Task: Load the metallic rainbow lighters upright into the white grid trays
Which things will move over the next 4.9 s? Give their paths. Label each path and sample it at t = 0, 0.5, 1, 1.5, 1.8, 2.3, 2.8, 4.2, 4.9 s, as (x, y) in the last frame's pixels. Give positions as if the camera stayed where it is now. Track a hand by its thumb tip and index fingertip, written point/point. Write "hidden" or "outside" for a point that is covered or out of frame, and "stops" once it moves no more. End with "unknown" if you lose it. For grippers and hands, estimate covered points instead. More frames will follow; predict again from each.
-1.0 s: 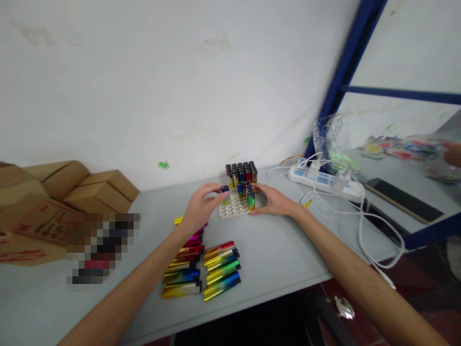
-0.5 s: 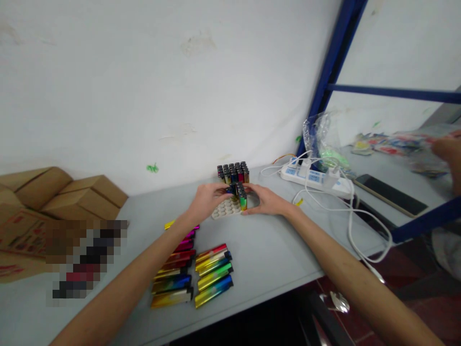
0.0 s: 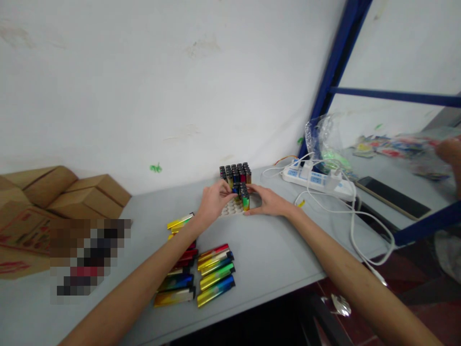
red and gold metallic lighter: (213, 253) (213, 253) (217, 244) (213, 199) (209, 210) (203, 213) (201, 213) (237, 194) (238, 195)
left hand: (240, 194)/(233, 193) (224, 242)/(222, 237) (221, 245)/(225, 241) (220, 203)/(215, 197) (218, 204)/(214, 217) (212, 209)/(204, 224) (210, 209)/(203, 223) (240, 196)/(235, 196) (227, 308)/(233, 265)

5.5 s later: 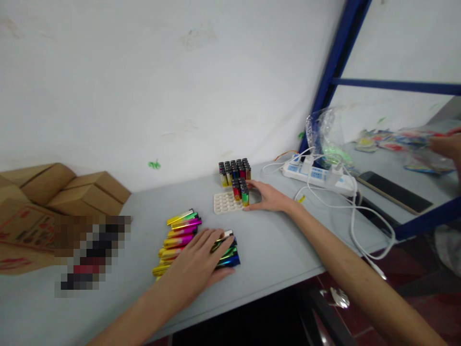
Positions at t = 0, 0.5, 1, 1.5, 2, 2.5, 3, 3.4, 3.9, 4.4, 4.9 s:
silver and gold metallic lighter: (223, 237) (221, 232) (206, 198) (197, 207) (199, 211) (208, 201) (237, 191) (237, 193) stops
blue and gold metallic lighter: (228, 246) (228, 246) (228, 246) (228, 246) (228, 246) (228, 246) (228, 246) (228, 246) (228, 246) (228, 246) (221, 221)
left hand: (230, 264)/(234, 238) (221, 234)/(226, 234) (215, 195)/(209, 208) (206, 205)/(198, 221) (209, 207)/(199, 221) (216, 203)/(212, 213) (237, 196)/(236, 188) (240, 194)/(234, 192) (239, 197)/(235, 197) (229, 228)/(228, 223) (222, 226)/(228, 222)

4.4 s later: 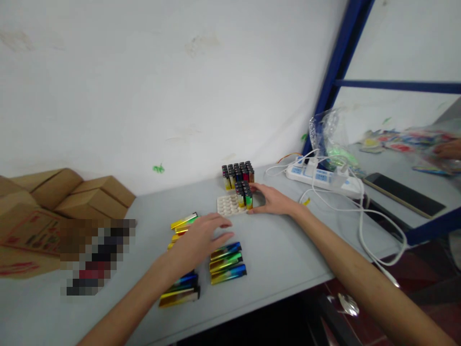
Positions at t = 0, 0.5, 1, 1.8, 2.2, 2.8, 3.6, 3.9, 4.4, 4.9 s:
blue and gold metallic lighter: (225, 251) (225, 226) (199, 223) (197, 224) (203, 219) (240, 198) (242, 199) stops
green and gold metallic lighter: (226, 262) (226, 262) (226, 262) (226, 262) (226, 262) (226, 262) (226, 262) (226, 262) (225, 244) (210, 227)
left hand: (233, 233)/(232, 227) (226, 230)/(233, 226) (212, 216)/(202, 235) (208, 218)/(199, 235) (212, 214)/(211, 222) (243, 203)/(240, 198) (243, 205)/(238, 206) (235, 223)/(233, 222) (232, 245)/(235, 243) (223, 220)/(214, 234)

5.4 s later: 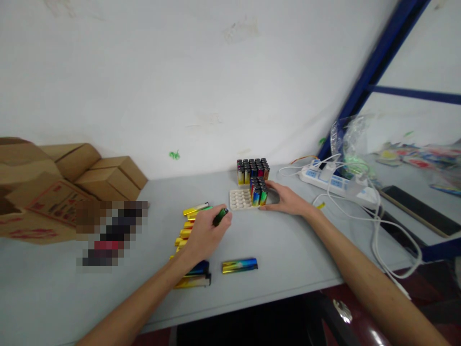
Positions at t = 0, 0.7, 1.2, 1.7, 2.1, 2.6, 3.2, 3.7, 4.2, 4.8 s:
green and gold metallic lighter: (220, 216) (223, 217) (242, 193) (245, 183) stops
blue and gold metallic lighter: (239, 265) (239, 265) (239, 265) (239, 265) (239, 265) (239, 265) (242, 264) (239, 204) (218, 208) (218, 210)
left hand: (231, 212)/(220, 226) (236, 213)/(225, 226) (246, 193)/(245, 189) (248, 183)/(247, 177) (250, 183)/(249, 179) (248, 191)/(249, 185) (247, 271)/(249, 253) (245, 211)/(244, 203) (232, 203)/(218, 220) (230, 205)/(217, 221)

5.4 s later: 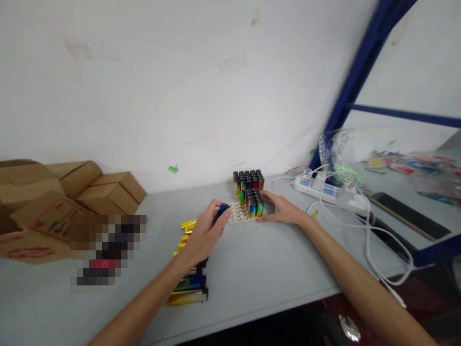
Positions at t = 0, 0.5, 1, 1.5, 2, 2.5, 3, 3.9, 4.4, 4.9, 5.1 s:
blue and gold metallic lighter: (220, 212) (239, 198) (240, 198) stops
silver and gold metallic lighter: (189, 223) (189, 223) (192, 222) (194, 220) (196, 219) (194, 217) (202, 199) (214, 211) (202, 219) stops
left hand: (229, 211)/(227, 217) (243, 199)/(241, 195) (242, 200)/(243, 196) (244, 203)/(243, 187) (208, 221)/(209, 218) (200, 218)/(200, 219) (213, 200)/(210, 205) (219, 214)/(220, 222) (214, 215)/(204, 231) (211, 214)/(201, 230) (210, 215)/(202, 230)

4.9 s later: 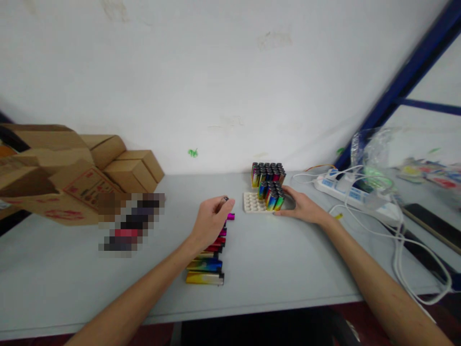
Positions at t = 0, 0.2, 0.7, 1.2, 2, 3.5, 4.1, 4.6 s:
silver and gold metallic lighter: (222, 204) (222, 203) (249, 192) (263, 193) stops
magenta and gold metallic lighter: (229, 217) (229, 217) (229, 217) (229, 217) (229, 217) (234, 209) (229, 203) (231, 203)
left hand: (232, 201)/(221, 215) (230, 202)/(221, 216) (251, 194)/(250, 190) (267, 194)/(265, 189) (251, 197)/(248, 191) (242, 192)/(243, 205) (238, 201)/(229, 210) (241, 201)/(230, 211)

